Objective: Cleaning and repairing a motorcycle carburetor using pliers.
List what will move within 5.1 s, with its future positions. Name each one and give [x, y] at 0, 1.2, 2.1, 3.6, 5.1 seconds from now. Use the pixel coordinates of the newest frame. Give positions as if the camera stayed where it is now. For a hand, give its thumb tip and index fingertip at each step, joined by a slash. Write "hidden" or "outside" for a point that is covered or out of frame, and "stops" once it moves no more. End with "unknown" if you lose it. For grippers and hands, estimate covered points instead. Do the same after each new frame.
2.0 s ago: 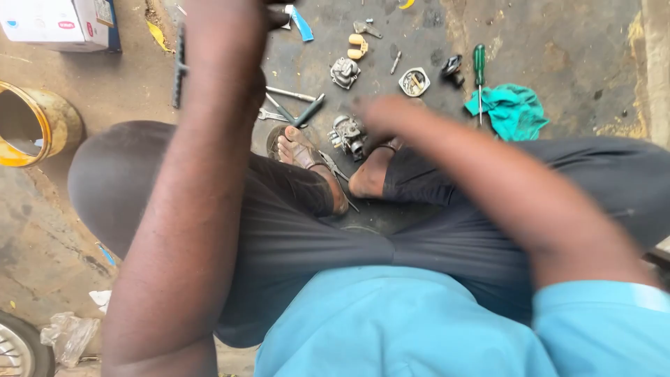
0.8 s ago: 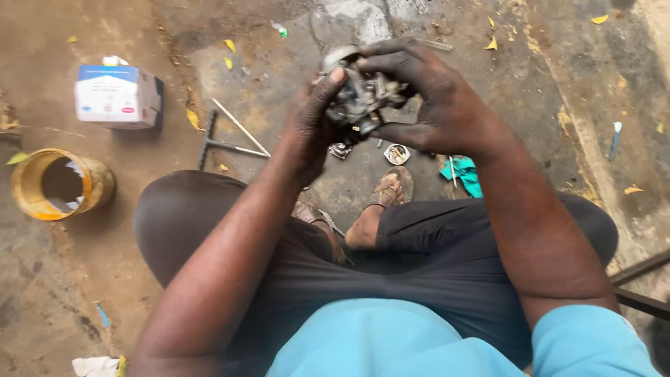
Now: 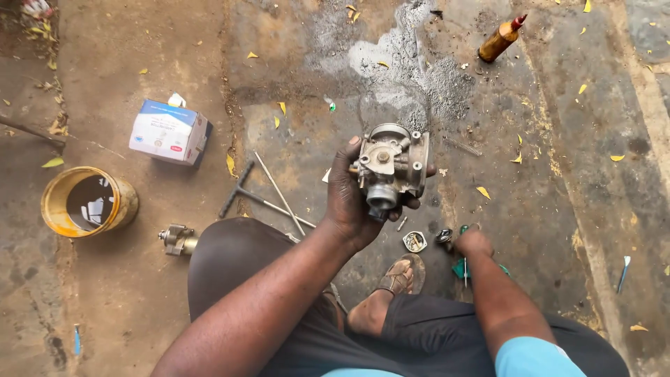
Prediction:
metal carburetor body: [392, 168] [408, 167] [359, 128] [420, 118] [419, 93]
steel pliers: [337, 297] [337, 297] [337, 297] [397, 246] hidden
green-handled screwdriver: [464, 258] [469, 265] [463, 160] [501, 213] [501, 213]
left hand: [355, 134]/[414, 141] [374, 144]/[405, 146] [325, 91]/[344, 92] [387, 85]/[403, 84] [419, 104]/[383, 45]
right hand: [459, 242]/[472, 232] [458, 240]/[468, 243] [464, 138]/[477, 136] [370, 197]/[369, 204] [438, 200]/[463, 167]

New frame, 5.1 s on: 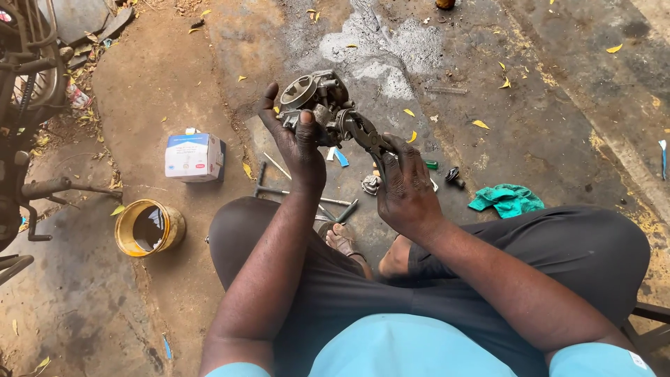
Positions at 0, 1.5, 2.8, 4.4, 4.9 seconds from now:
metal carburetor body: [314, 107] [327, 111] [333, 102] hidden hidden
steel pliers: [371, 141] [404, 143] [426, 137] [589, 225] [558, 212]
left hand: [309, 115]/[273, 86] [322, 131]/[286, 92] [367, 125]/[303, 79] unknown
right hand: [383, 181]/[380, 145] [411, 163]/[405, 121] [409, 184]/[400, 127] [386, 223]/[377, 162] [381, 219]/[378, 151]

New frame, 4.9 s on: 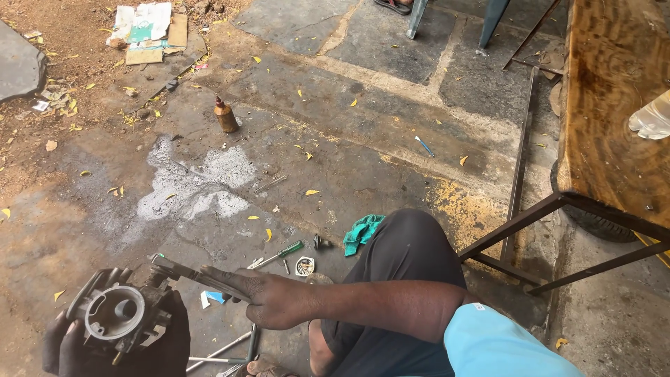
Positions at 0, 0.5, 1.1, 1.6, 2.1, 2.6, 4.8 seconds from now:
metal carburetor body: hidden hidden [165, 266] [157, 268] [148, 280] [122, 319] hidden
steel pliers: [199, 278] [206, 279] [240, 256] [227, 251] [220, 257] [198, 282] [269, 233]
right hand: [252, 312]/[204, 264] [248, 303]/[222, 283] [264, 290]/[245, 273] [260, 272]/[245, 266] [260, 274]/[245, 268] [226, 287]/[211, 277] [277, 261]/[272, 253]

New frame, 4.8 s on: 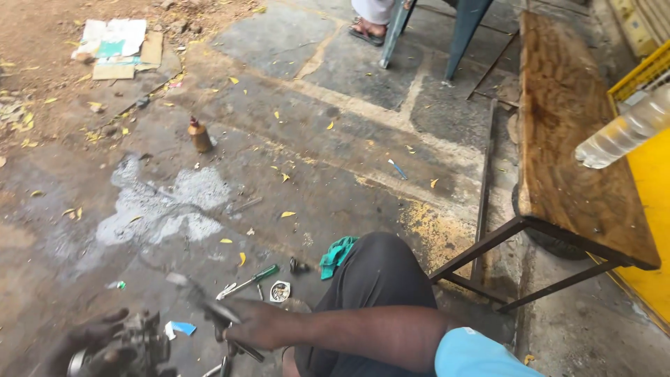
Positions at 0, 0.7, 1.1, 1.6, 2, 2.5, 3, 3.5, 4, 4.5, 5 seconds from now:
metal carburetor body: hidden [194, 337] [193, 341] [207, 327] [203, 318] [198, 322] [127, 330] [109, 330] [93, 328] [82, 354] [74, 355]
steel pliers: [213, 309] [231, 288] [224, 293] [215, 286] [210, 285] [214, 290] [240, 308] [207, 301] [206, 334] [190, 342] [188, 342]
right hand: [224, 341]/[218, 331] [221, 305]/[216, 301] [208, 314]/[208, 309] [207, 328]/[211, 308] [206, 328]/[207, 308] [209, 328]/[209, 296] [235, 316]/[235, 318] [234, 326]/[227, 311] [237, 344]/[215, 353] [221, 340]/[198, 356] [215, 332]/[194, 353]

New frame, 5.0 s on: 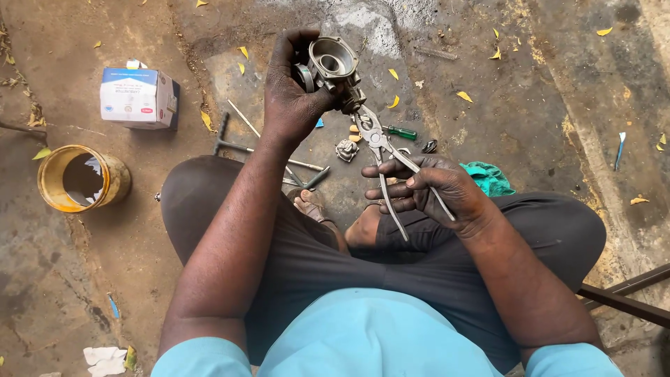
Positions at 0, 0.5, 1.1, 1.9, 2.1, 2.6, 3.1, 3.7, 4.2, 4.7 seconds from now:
metal carburetor body: [330, 71] [332, 74] [329, 71] [327, 73] [322, 69] [345, 98] [347, 117] [356, 87] [340, 108] [339, 104]
steel pliers: [389, 161] [393, 167] [392, 165] [386, 149] [388, 158] [378, 164] [384, 179] [378, 150] [372, 172] [362, 169]
left hand: [342, 93]/[317, 35] [341, 94]/[317, 41] [341, 93]/[310, 38] [336, 86]/[309, 39] [333, 81]/[299, 36] [341, 97]/[332, 57] [345, 123]/[357, 87] [356, 85]/[355, 48] [357, 100]/[355, 79] [352, 112]/[350, 85]
right hand: [415, 183]/[380, 171] [423, 188]/[389, 175] [423, 186]/[388, 173] [401, 184]/[396, 153] [402, 188]/[377, 166] [399, 190]/[372, 184] [417, 185]/[397, 196] [393, 170]/[372, 174] [399, 171]/[386, 192] [370, 193]/[361, 207]

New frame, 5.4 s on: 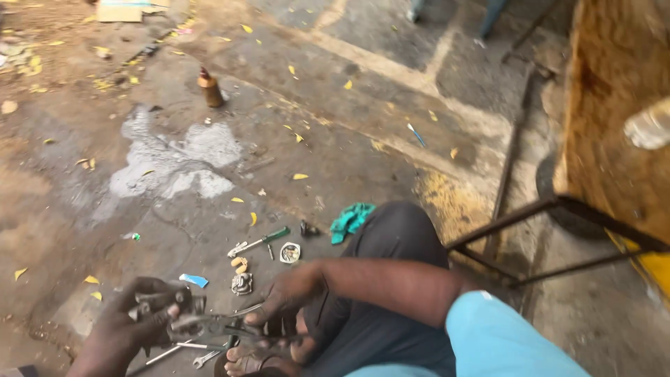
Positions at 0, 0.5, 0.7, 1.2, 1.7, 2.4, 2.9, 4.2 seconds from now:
metal carburetor body: [167, 312] [149, 283] [146, 280] [139, 286] [158, 261] [141, 306] [124, 291] [165, 286]
steel pliers: [225, 327] [206, 292] [203, 296] [196, 311] [210, 295] [213, 296] [183, 290] [238, 288]
left hand: [169, 303]/[161, 285] [149, 284]/[135, 269] [153, 282]/[131, 274] [142, 293]/[119, 276] [165, 272]/[123, 257] [150, 308]/[121, 291] [138, 292]/[102, 288] [193, 312]/[168, 276]
right hand: [243, 307]/[251, 327] [221, 302]/[226, 321] [222, 298]/[224, 321] [221, 311]/[222, 343] [222, 294]/[198, 331] [231, 284]/[248, 296] [212, 281]/[223, 305] [262, 284]/[267, 291]

